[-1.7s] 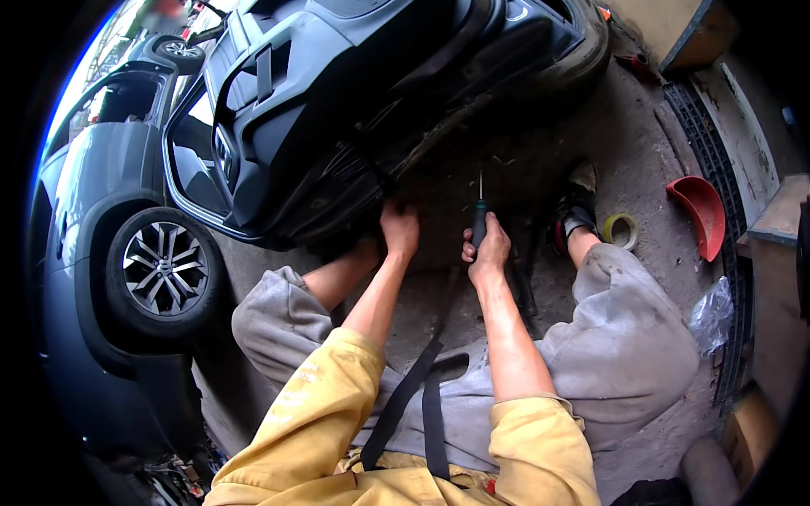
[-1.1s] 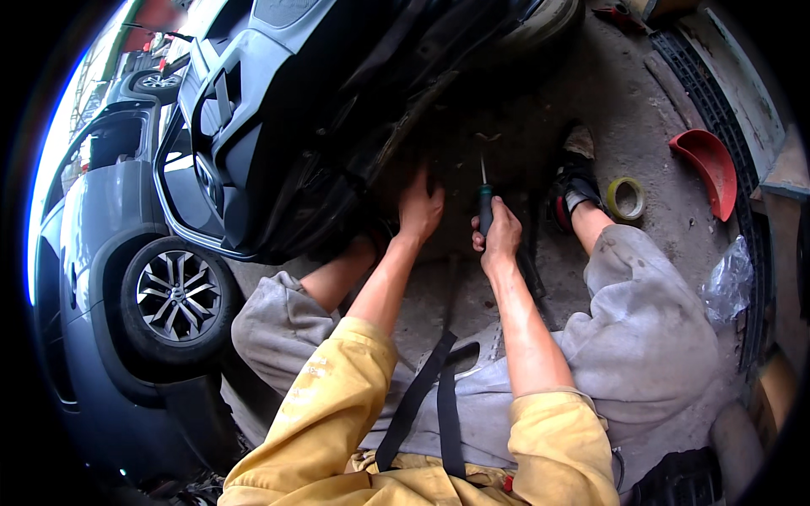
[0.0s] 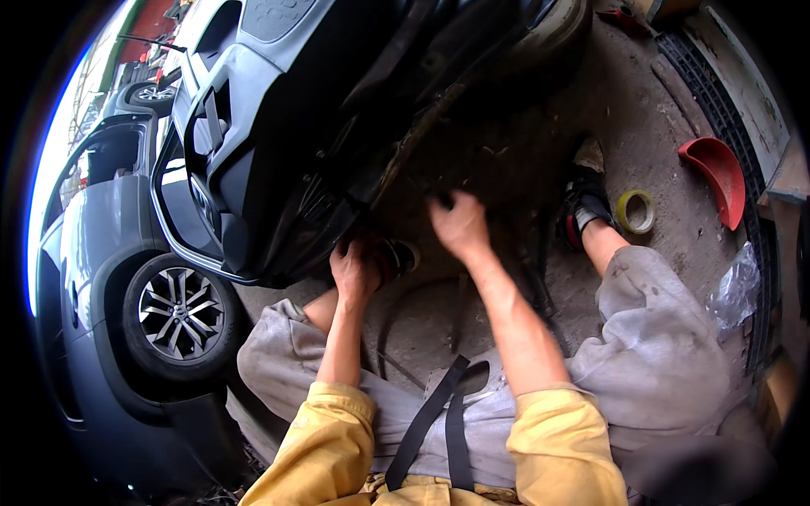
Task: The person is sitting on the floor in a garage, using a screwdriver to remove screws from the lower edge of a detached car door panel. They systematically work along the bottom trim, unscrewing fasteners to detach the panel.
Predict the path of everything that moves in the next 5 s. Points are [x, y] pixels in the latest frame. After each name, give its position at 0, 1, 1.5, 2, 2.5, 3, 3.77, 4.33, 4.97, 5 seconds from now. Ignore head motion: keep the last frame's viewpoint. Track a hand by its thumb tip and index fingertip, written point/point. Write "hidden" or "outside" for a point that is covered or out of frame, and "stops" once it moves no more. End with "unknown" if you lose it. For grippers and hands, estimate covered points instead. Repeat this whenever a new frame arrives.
screwdriver with green and black handle: [440, 197] [392, 202] [391, 224] [449, 160] [436, 168] [456, 152] [459, 131] [459, 134] [460, 144] [462, 144]
left hand: [361, 236]/[370, 231] [367, 274]/[357, 264] [383, 273]/[366, 262] [387, 275]/[370, 264] [385, 273]/[366, 263] [391, 267]/[371, 260] [396, 265]/[376, 257] [323, 162]/[305, 136] [326, 68]/[290, 33] [327, 69]/[291, 33]
right hand: [431, 197]/[441, 195] [388, 203]/[389, 212] [389, 221]/[393, 228] [442, 159]/[441, 174] [433, 171]/[444, 162] [454, 162]/[460, 139] [464, 139]/[468, 131] [466, 150]/[463, 136] [461, 150]/[465, 131] [462, 150]/[466, 131]

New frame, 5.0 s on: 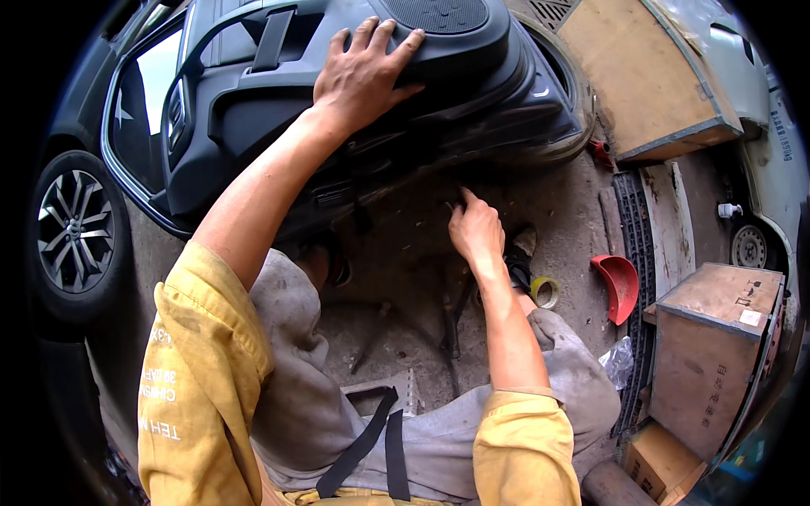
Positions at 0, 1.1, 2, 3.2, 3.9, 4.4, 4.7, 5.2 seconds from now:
screwdriver with green and black handle: [459, 199] [490, 191] [479, 179] [459, 184] [456, 194] [459, 179] [450, 192] [434, 215]
right hand: [461, 204]/[465, 190] [481, 209]/[495, 196] [475, 191]/[478, 186] [458, 194]/[461, 195] [454, 204]/[460, 199] [454, 193]/[456, 189] [429, 205]/[432, 203] [399, 224]/[403, 225]

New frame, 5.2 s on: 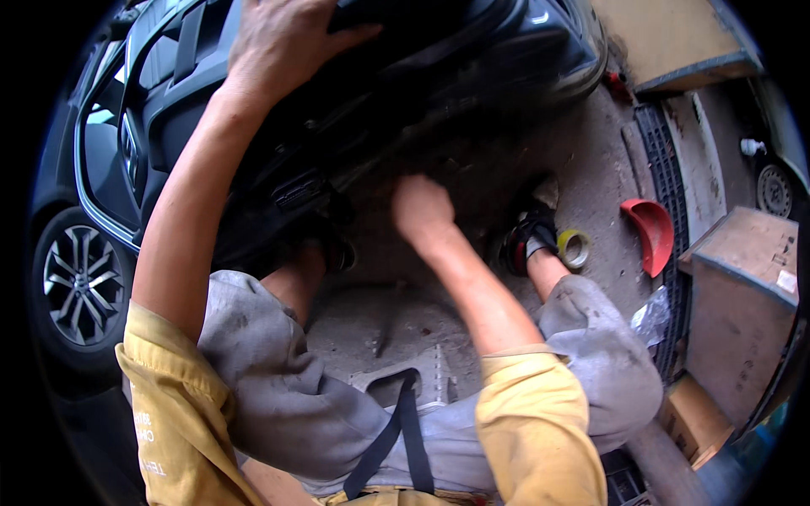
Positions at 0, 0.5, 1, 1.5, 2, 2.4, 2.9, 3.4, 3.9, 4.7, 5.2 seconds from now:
screwdriver with green and black handle: [437, 180] [424, 207] [441, 205] [442, 208] [475, 202] [500, 168] [499, 156] [489, 145] [482, 153] stops
left hand: [357, 25]/outside [346, 18]/outside [350, 25]/outside [361, 25]/outside outside outside outside outside outside outside outside
right hand: [398, 197]/[403, 197] [426, 131]/[425, 129] [443, 121]/[436, 129] [459, 140]/[444, 153] [466, 196]/[478, 179] [492, 182]/[520, 154] [500, 166]/[507, 143] [493, 155]/[498, 137] [479, 161]/[491, 140] [484, 158]/[494, 136] [488, 161]/[498, 143]

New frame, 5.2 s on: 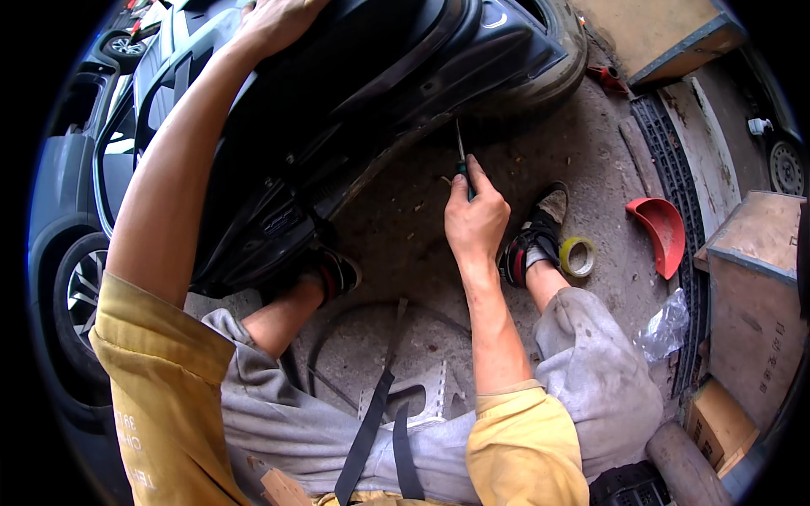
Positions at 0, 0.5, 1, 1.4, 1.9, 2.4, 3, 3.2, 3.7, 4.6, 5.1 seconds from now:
screwdriver with green and black handle: [462, 168] [464, 154] [461, 165] [462, 164] [468, 175] [465, 165] [456, 156] [460, 162] [466, 173] [486, 160] [485, 159]
right hand: [462, 175]/[472, 156] [466, 160]/[473, 143] [461, 174]/[470, 151] [461, 174]/[471, 150] [477, 179]/[474, 166] [470, 170]/[476, 156] [454, 167]/[464, 148] [454, 174]/[472, 152] [466, 181]/[475, 164] [487, 172]/[494, 146] [484, 167]/[491, 147]

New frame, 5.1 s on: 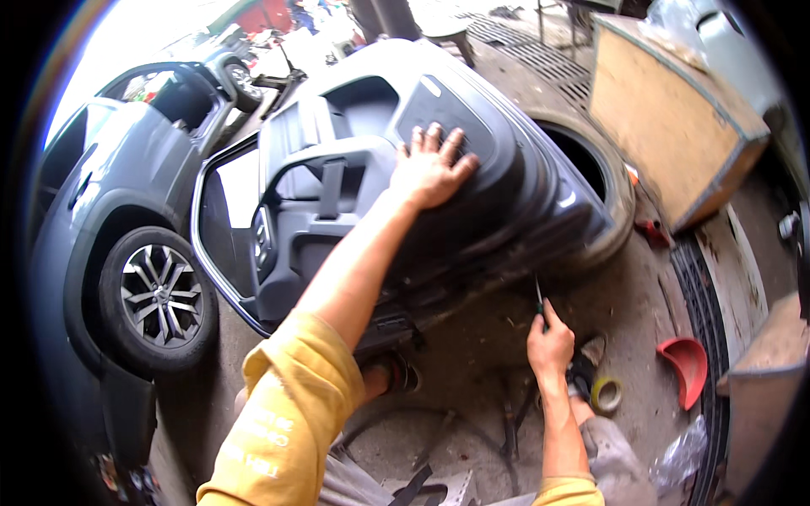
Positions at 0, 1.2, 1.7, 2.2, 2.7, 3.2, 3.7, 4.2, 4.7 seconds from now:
left hand: [473, 162]/[455, 129] [461, 157]/[447, 123] [448, 153]/[441, 121] [451, 152]/[441, 119] unknown

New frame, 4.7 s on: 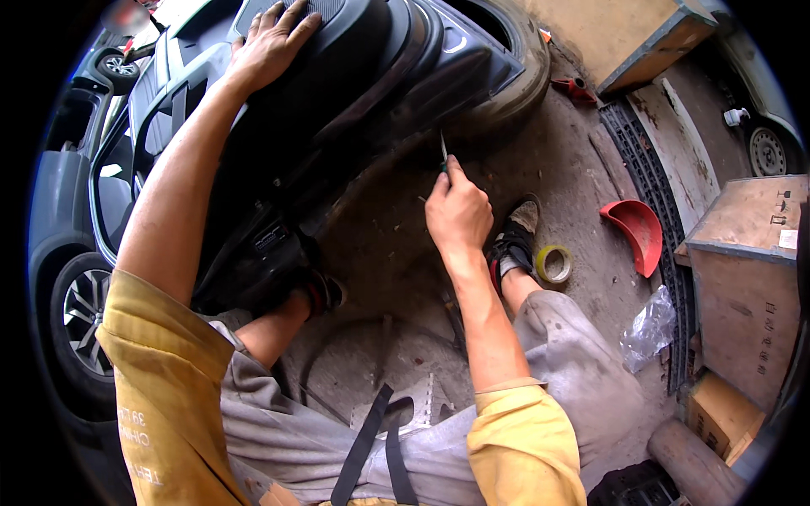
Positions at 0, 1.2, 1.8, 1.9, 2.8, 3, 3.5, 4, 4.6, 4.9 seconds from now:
screwdriver with green and black handle: [445, 166] [457, 160] [458, 162] [456, 158] [443, 172] [461, 178] [533, 145] [590, 226] [579, 212] [596, 218]
left hand: [307, 28]/outside [313, 36]/[318, 12] [314, 38]/[319, 23] [313, 40]/[317, 23] [320, 38]/[320, 12] [346, 40]/[323, 6] [360, 48]/[329, 15] [400, 267]/[391, 239] [421, 185]/[419, 188] [418, 134]/[422, 137]
right hand: [444, 176]/[454, 156] [468, 162]/[460, 151] [459, 168]/[467, 153] [455, 166]/[463, 151] [452, 172]/[454, 160] [463, 179]/[462, 167] [533, 152]/[535, 137] [599, 247]/[605, 216] [608, 237]/[607, 201] [618, 248]/[621, 217]

